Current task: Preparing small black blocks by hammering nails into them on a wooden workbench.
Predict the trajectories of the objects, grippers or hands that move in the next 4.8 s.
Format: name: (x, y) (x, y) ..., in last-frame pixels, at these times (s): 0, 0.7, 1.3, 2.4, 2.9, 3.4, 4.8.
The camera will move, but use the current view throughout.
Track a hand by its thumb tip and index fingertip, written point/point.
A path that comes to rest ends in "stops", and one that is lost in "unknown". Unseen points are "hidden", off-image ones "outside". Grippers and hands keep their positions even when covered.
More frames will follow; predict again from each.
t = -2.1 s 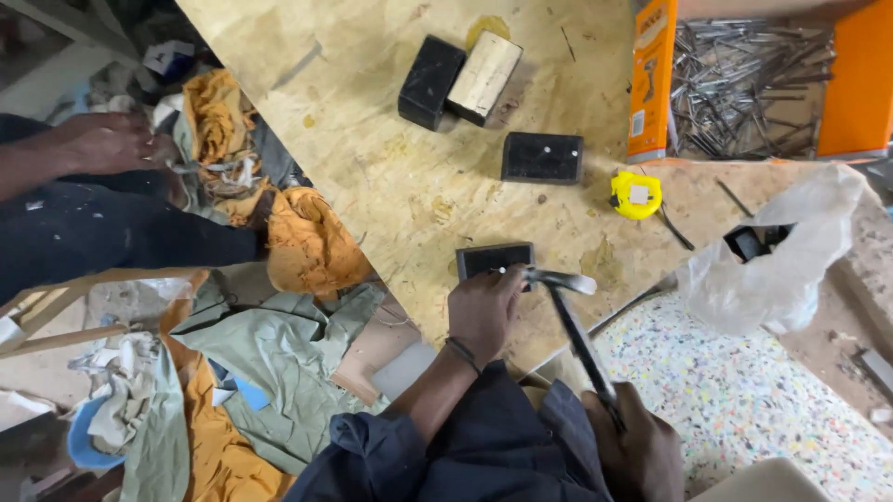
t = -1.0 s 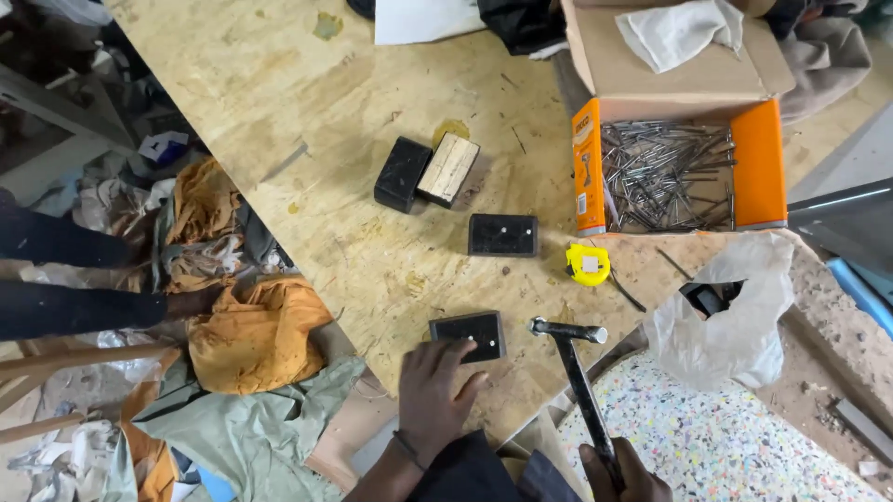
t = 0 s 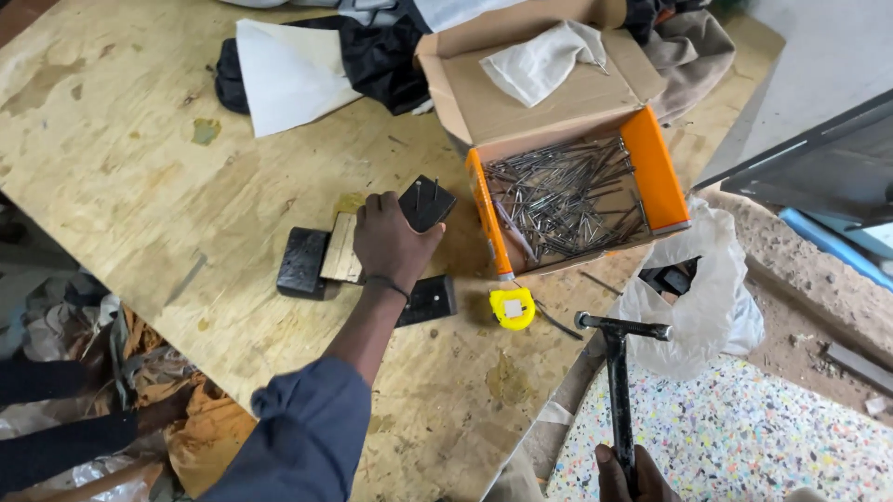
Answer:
black-handled hammer: (618, 390) (616, 372) (621, 356) (598, 355) (517, 395) (569, 387) (493, 418)
black block with two nails: (424, 204) (432, 220) stops
black block with a bare wood face: (345, 248) (345, 248) (345, 248) (345, 248) (357, 243) (360, 241) (379, 437)
left hand: (440, 230)/(398, 202) (525, 185)/(534, 187) (523, 161)/(519, 152) (403, 237)/(408, 248) (378, 268)/(341, 243) (381, 263)/(336, 230) (357, 458)/(387, 473)
right hand: (597, 466)/(609, 460) (601, 429)/(602, 433) (602, 408)/(611, 428) (588, 411)/(602, 445) (523, 459)/(548, 490) (546, 440)/(559, 480) (471, 495)/outside

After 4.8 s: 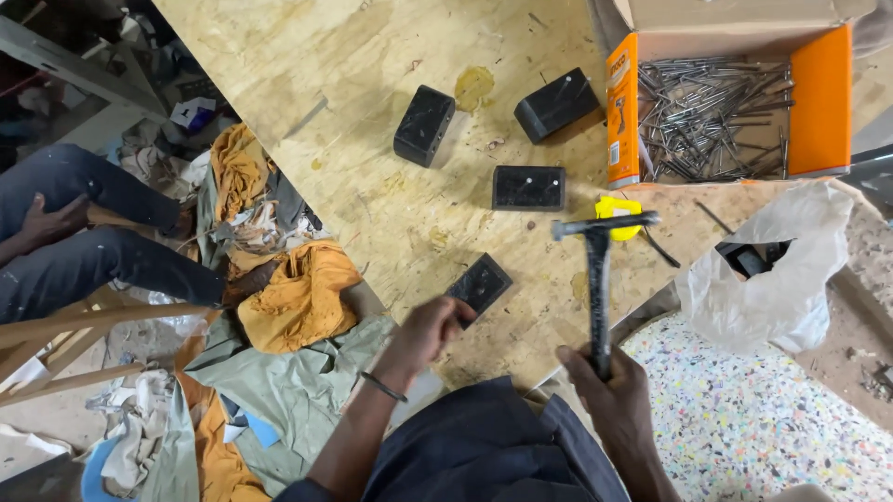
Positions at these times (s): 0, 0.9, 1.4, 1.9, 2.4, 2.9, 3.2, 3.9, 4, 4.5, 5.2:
black-handled hammer: (599, 293) (569, 309) (615, 285) (575, 298) (543, 302) (569, 339) (522, 346) (526, 346) (526, 344) (540, 399) (523, 388)
steel nail: hidden hidden hidden (518, 335) (445, 289) (462, 294) hidden hidden hidden hidden hidden
left hand: (451, 303)/(473, 326) (561, 384)/(541, 392) (545, 348)/(543, 350) (525, 329)/(531, 341) (451, 294)/(462, 294) (462, 301)/(470, 290) (464, 304)/(465, 301) (462, 304)/(469, 296) (461, 304)/(468, 295) stops
right hand: (561, 354)/(571, 374) (557, 370)/(559, 376) (571, 346)/(570, 362) (552, 359)/(559, 368) (558, 379)/(569, 387) (587, 401)/(600, 399) (543, 396)/(565, 399) (552, 395)/(574, 392) (556, 398)/(578, 397) (556, 423)/(566, 416) (548, 414)/(568, 405)

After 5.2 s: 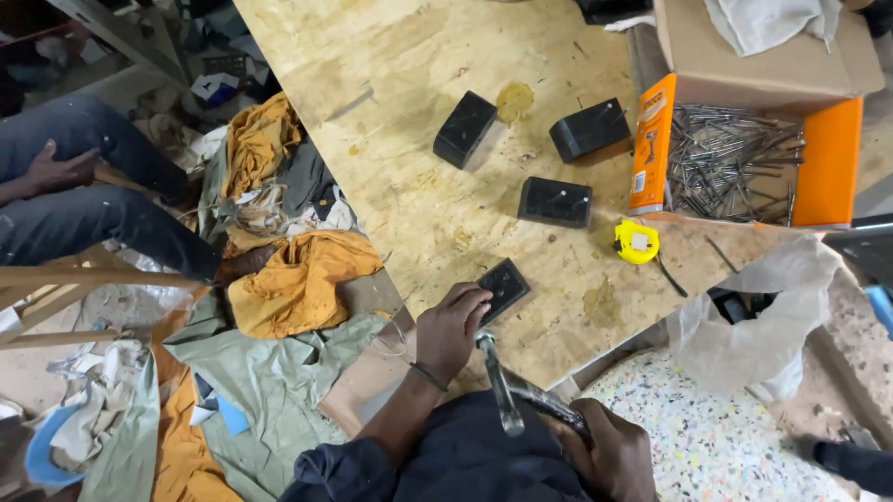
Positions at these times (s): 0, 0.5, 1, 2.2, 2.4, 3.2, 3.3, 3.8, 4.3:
black-handled hammer: (530, 396) (546, 360) (641, 355) (596, 342) (592, 343) (582, 330) (602, 348) (561, 333) (581, 365)
left hand: (478, 313)/(491, 299) (481, 305)/(492, 295) (479, 278)/(491, 272) (511, 270)/(522, 270) (510, 270)/(522, 271) (517, 284)/(525, 275) stops
right hand: (553, 424)/(572, 418) (565, 405)/(582, 401) (629, 396)/(632, 443) (594, 395)/(617, 434) (592, 395)/(619, 435) (588, 386)/(604, 410) (599, 396)/(602, 409) (569, 380)/(582, 395) (583, 404)/(601, 423)

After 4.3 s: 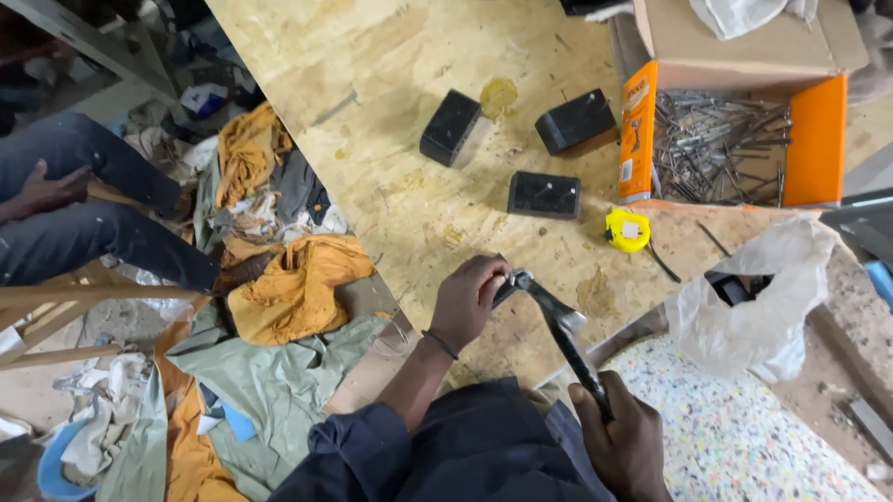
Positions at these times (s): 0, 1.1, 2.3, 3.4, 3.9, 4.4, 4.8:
black-handled hammer: (572, 351) (573, 346) hidden (747, 303) (770, 321) (732, 288) (791, 294)
black block with a bare wood face: (500, 289) (498, 278) (455, 200) (443, 201) stops
black block: (449, 127) (449, 127) (449, 127) (499, 265) (536, 268) (565, 249) (568, 250)
steel nail: hidden hidden (445, 203) (426, 197) stops
left hand: (500, 277)/(509, 267) (505, 278)/(501, 253) (440, 218)/(448, 181) (495, 285)/(494, 235) (527, 287)/(537, 244) (573, 264)/(562, 225) (729, 194)/(728, 150)

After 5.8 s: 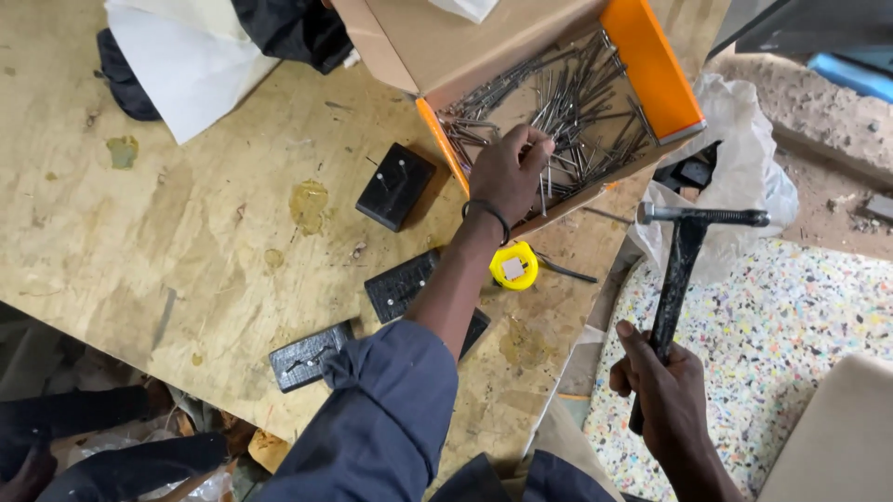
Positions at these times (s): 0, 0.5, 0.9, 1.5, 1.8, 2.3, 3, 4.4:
black-handled hammer: (671, 296) (676, 314) (605, 178) (609, 213) (556, 309) (515, 388) (612, 389) (555, 395)
steel nail: (543, 188) (548, 204) (558, 206) (570, 252) (516, 369) hidden hidden hidden
steel nail: hidden hidden hidden hidden hidden hidden (445, 343) (468, 331)
left hand: (549, 141)/(548, 145) (545, 163)/(551, 161) (544, 160)/(553, 161) (486, 134)/(486, 81) (454, 284)/(468, 273) (515, 451)/(516, 448) (441, 334)/(455, 332) (462, 335)/(475, 324)
right hand: (622, 325)/(643, 372) (622, 338)/(641, 382) (562, 230)/(576, 244) (576, 273)/(574, 247) (537, 375)/(533, 376) (502, 451)/(514, 469) (619, 470)/(598, 465) (570, 463)/(592, 471)

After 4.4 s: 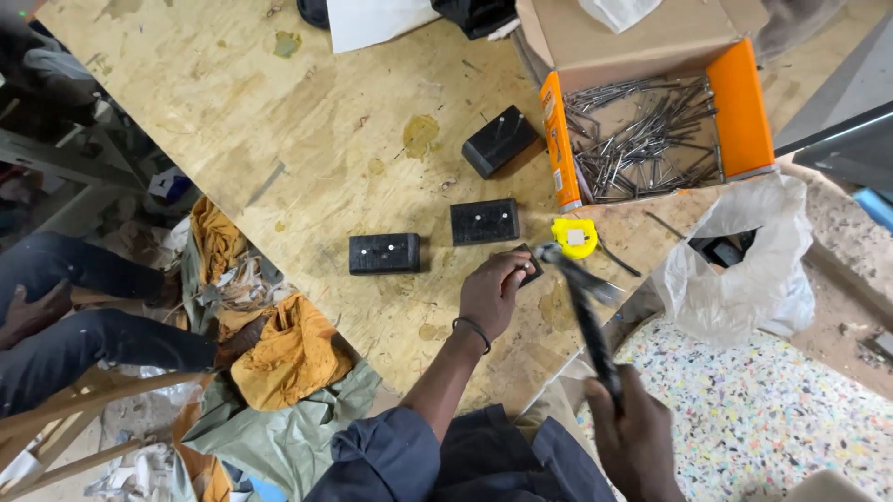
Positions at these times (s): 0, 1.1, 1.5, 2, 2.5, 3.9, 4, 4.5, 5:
black-handled hammer: (590, 329) (577, 321) (548, 313) (565, 304) (573, 299) (562, 291) (556, 295) (542, 308) (552, 310)
steel nail: hidden hidden (529, 362) (524, 343) (520, 324) (493, 254) (494, 254) hidden hidden
left hand: (517, 270)/(529, 267) (514, 272)/(522, 259) (514, 309)/(530, 297) (524, 321)/(526, 304) (516, 317)/(523, 317) (494, 258)/(503, 253) (495, 257)/(505, 252) (499, 261)/(508, 258) (501, 265)/(507, 263)
right hand: (588, 383)/(603, 400) (576, 369)/(596, 392) (537, 367)/(534, 375) (544, 365)/(546, 376) (553, 360)/(550, 370) (569, 364)/(581, 327) (567, 361)/(576, 322) (558, 364)/(567, 326) (562, 363)/(578, 379)

